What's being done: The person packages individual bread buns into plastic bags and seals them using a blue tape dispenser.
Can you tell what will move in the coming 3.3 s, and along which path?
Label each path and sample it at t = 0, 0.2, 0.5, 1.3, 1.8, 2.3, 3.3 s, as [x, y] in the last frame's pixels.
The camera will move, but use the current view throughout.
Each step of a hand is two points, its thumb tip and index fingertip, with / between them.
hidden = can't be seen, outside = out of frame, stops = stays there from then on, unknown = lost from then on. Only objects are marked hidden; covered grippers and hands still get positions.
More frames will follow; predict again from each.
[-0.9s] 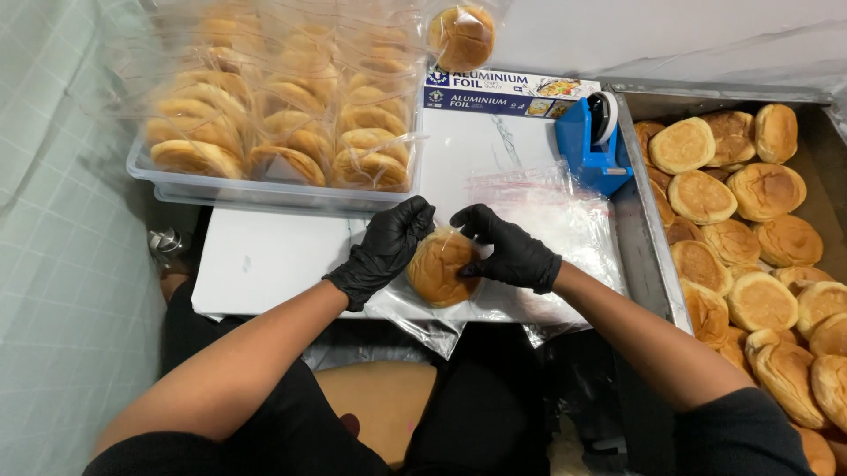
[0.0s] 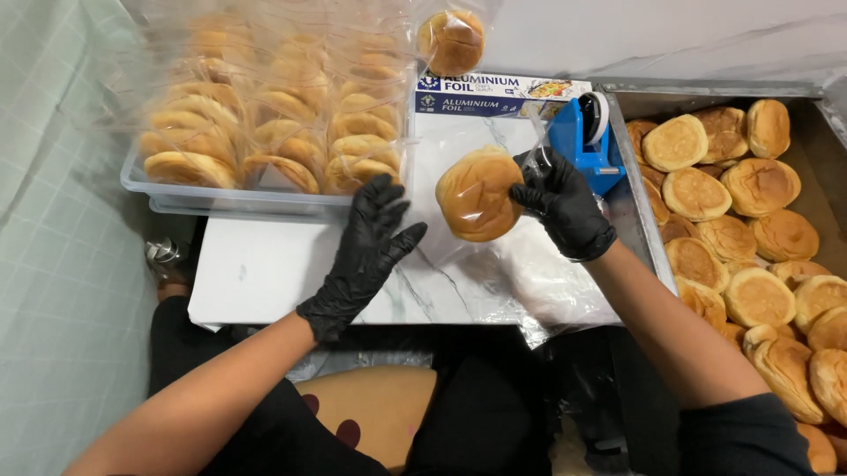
bread bun in clear plastic bag: [479, 194] [459, 209] [452, 218] [448, 211] [446, 215] [442, 220] [419, 181]
left hand: [415, 225]/[390, 180] [450, 232]/[441, 201] [446, 234]/[440, 198] [448, 236]/[439, 208] [432, 224]/[433, 196] [442, 229]/[430, 202] [416, 195]/[408, 169]
right hand: [509, 190]/[518, 163] [496, 194]/[504, 185] [523, 160]/[478, 179] [465, 239]/[463, 211] [460, 250]/[461, 218] [488, 204]/[480, 194] [498, 215]/[464, 199]

